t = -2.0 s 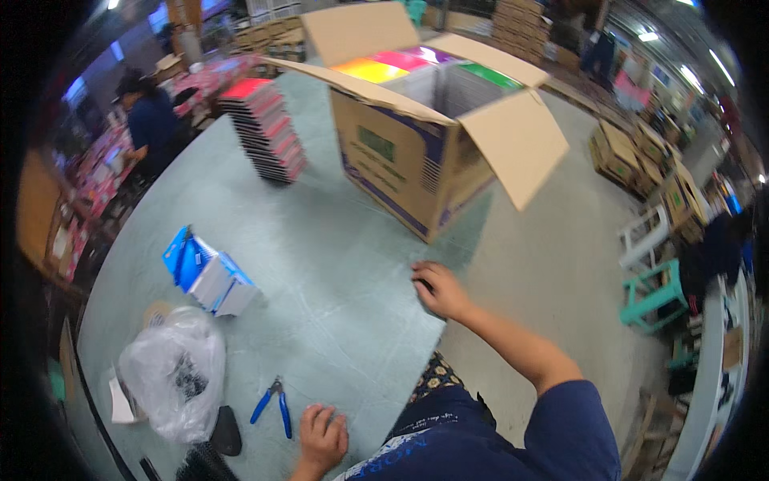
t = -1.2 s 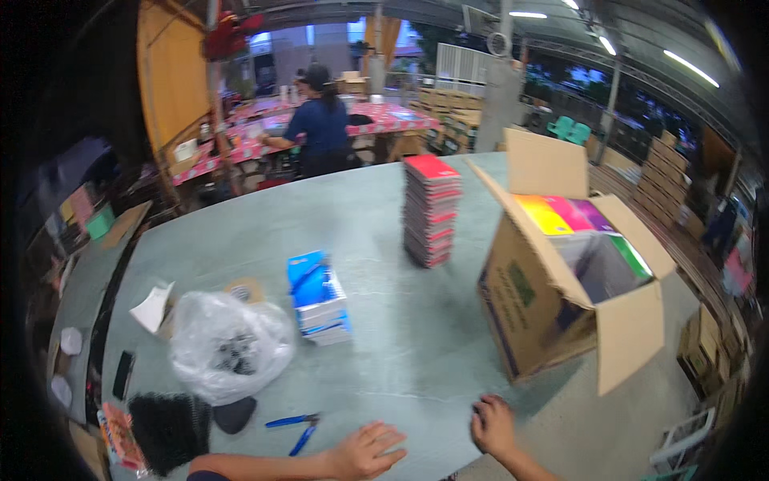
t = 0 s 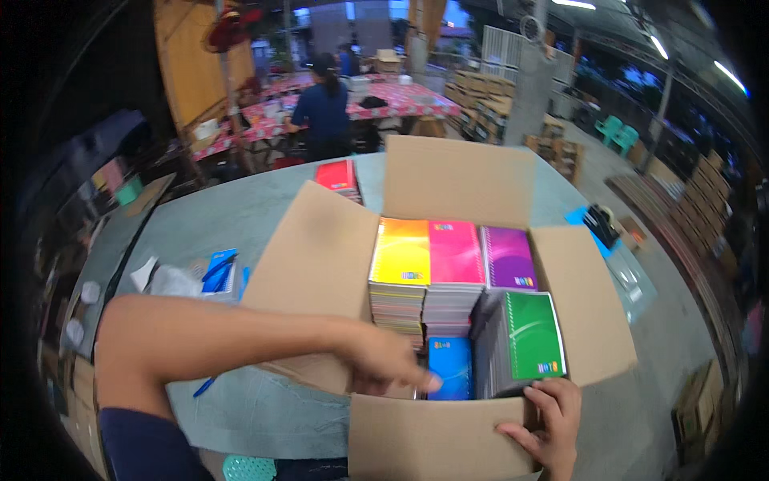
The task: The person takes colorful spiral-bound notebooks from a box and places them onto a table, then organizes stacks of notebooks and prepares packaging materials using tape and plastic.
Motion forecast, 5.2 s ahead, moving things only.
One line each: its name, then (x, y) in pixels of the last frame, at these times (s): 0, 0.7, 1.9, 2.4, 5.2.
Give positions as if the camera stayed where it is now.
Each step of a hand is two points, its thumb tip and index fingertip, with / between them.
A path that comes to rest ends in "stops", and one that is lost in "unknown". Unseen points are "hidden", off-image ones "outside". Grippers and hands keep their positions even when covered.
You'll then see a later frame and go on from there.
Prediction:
open cardboard box of notebooks: (454, 310) (447, 317) (449, 319) (453, 315) (443, 297)
stack of blue notebooks: (449, 367) (440, 377) (439, 373) (443, 371) (238, 330)
left hand: (430, 389)/(403, 385) (457, 369)/(438, 373) (454, 376)/(438, 382) (458, 379)/(431, 378) (219, 337)/(216, 336)
right hand: (492, 430)/(525, 397) (487, 425)/(514, 407) (491, 422)/(519, 399) (490, 421)/(520, 401) (540, 392)/(550, 380)

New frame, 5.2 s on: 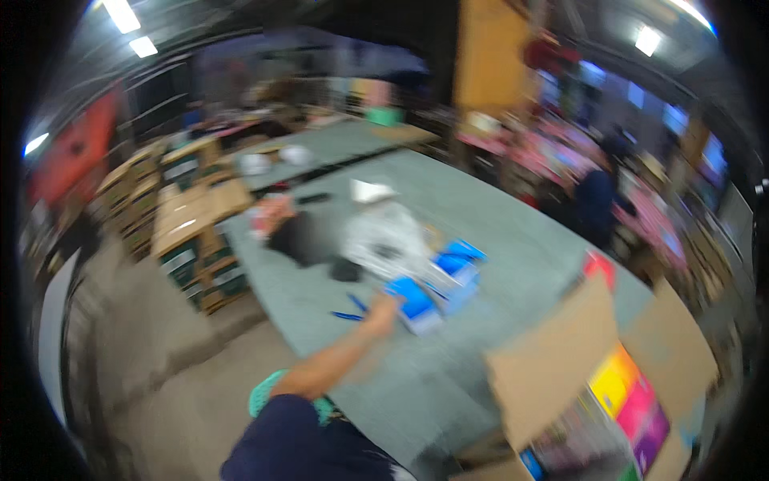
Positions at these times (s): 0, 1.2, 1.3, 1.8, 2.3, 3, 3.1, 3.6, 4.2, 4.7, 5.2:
open cardboard box of notebooks: (595, 421) (593, 439) (584, 431) (600, 423) (602, 414) (605, 405) (605, 405) (607, 404) (589, 391) (602, 433) (593, 444)
stack of blue notebooks: (415, 303) (398, 305) stops
stack of blue notebooks: (531, 462) (514, 467) (504, 457) hidden hidden hidden hidden hidden hidden (524, 469) (558, 463)
left hand: (399, 296)/(395, 292) (524, 463)/(486, 449) (509, 457)/(477, 439) unknown

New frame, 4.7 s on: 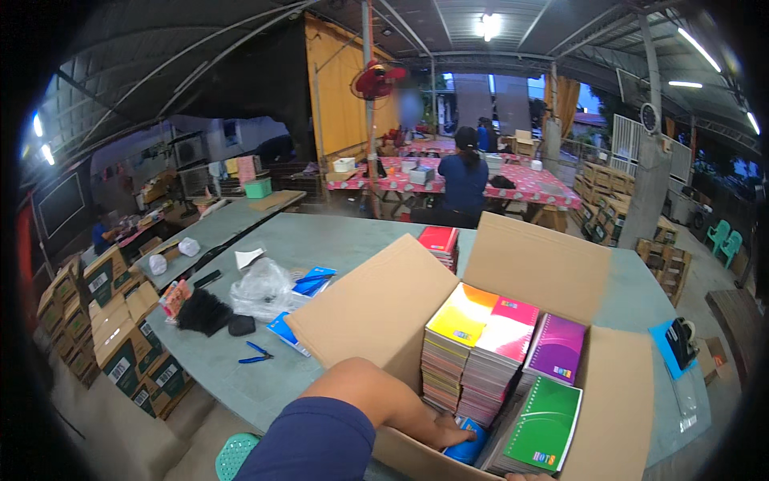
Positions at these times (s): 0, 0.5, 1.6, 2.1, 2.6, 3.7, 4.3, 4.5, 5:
open cardboard box of notebooks: (499, 373) (494, 386) (445, 376) stops
stack of blue notebooks: (466, 441) (465, 417) (287, 321) stops
left hand: (472, 437)/(445, 411) (485, 429)/(471, 418) (290, 314)/(290, 320) (281, 323)/(289, 333) (267, 394)/(266, 382) (251, 389)/(248, 381) (255, 393)/(253, 390) (262, 400)/(262, 390) (263, 401)/(261, 395)
right hand: (500, 479)/(506, 476) (505, 478)/(509, 477) (524, 464)/outside unknown

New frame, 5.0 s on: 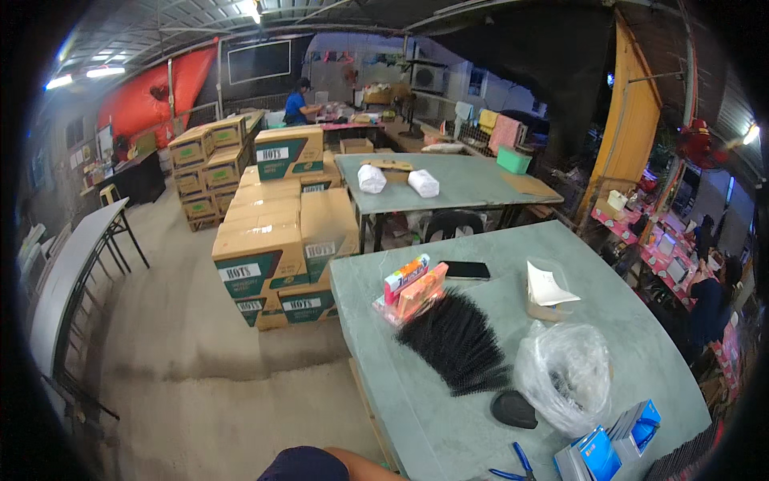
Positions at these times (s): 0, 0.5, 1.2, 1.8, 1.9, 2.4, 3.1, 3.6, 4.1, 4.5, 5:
single blue notebook: hidden hidden hidden (588, 454) (588, 454) (588, 454) (597, 477) outside outside outside outside
left hand: outside outside outside outside outside outside/(498, 480) (486, 480)/(503, 474) outside outside outside (611, 446)/(612, 443)
right hand: outside (555, 473)/(549, 480) (571, 480)/outside outside outside outside outside outside outside outside outside

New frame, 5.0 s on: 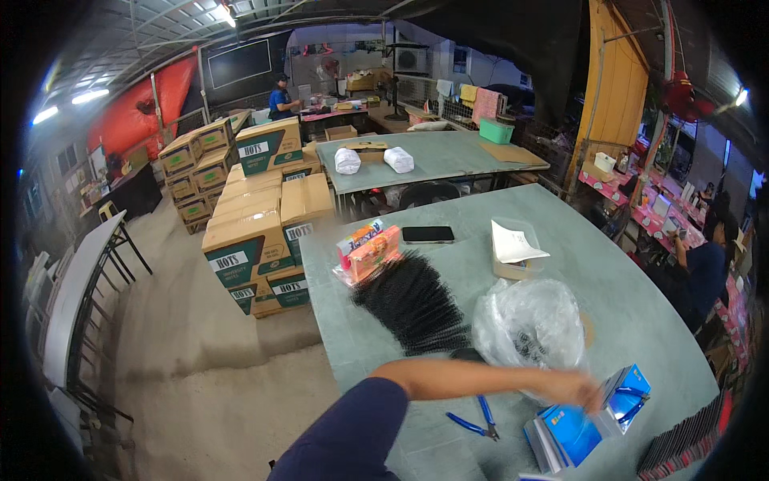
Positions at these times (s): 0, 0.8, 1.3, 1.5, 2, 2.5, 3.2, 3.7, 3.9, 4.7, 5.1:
single blue notebook: (541, 477) hidden hidden hidden outside (460, 464) (483, 449) (516, 466) (519, 472) (530, 468) (532, 468)
roll of clear packing tape: (584, 329) (596, 318) (598, 257) (592, 272) (482, 480) (504, 480) stops
black spiral binding coil: hidden hidden hidden hidden hidden hidden (419, 344) (443, 373) (452, 384) (500, 437) (508, 440)
left hand: (585, 416)/(589, 412) (607, 306)/(603, 309) (590, 255)/(600, 252) (560, 250)/(583, 253) outside (415, 361)/(418, 352) (402, 323)/(404, 319) (464, 417)/(485, 402) (469, 447)/(500, 424) (488, 437)/(494, 431) (509, 440)/(512, 431)
right hand: outside outside outside outside outside (460, 474)/(462, 471) (488, 455)/(488, 448) (511, 473)/(520, 468) (509, 463)/(520, 460) (516, 453)/(521, 447) (514, 455)/(518, 448)

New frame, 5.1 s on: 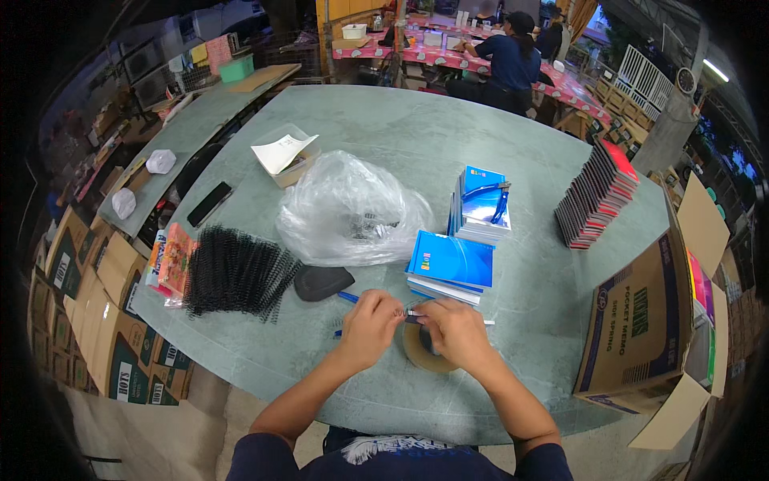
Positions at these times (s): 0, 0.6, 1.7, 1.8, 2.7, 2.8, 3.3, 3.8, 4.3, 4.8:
single blue notebook: (449, 319) (448, 313) (452, 318) (447, 319) (467, 312) (482, 311) (477, 327) (445, 324) (446, 323) (484, 327)
black rubber pad: (323, 283) (323, 283) (398, 332) (396, 309) (445, 304) (449, 352) (418, 401) stops
black spiral binding coil: (402, 314) (389, 304) (386, 279) hidden hidden hidden hidden (407, 307) (406, 310) (479, 319)
left hand: (402, 314)/(398, 304) (386, 310)/(386, 294) (386, 341)/(397, 315) (384, 311)/(395, 284) (440, 295)/(446, 261) (453, 340)/(470, 320) (466, 326)/(469, 318) (469, 338)/(479, 318) (472, 339)/(475, 325) (460, 323)/(463, 301)
right hand: (422, 321)/(419, 313) (415, 316)/(421, 300) (452, 325)/(453, 310) (455, 325)/(456, 310) (464, 322)/(463, 309) (463, 325)/(463, 311) (472, 329)/(477, 308) (463, 333)/(460, 327) (464, 334)/(461, 330) (512, 344)/(514, 329)

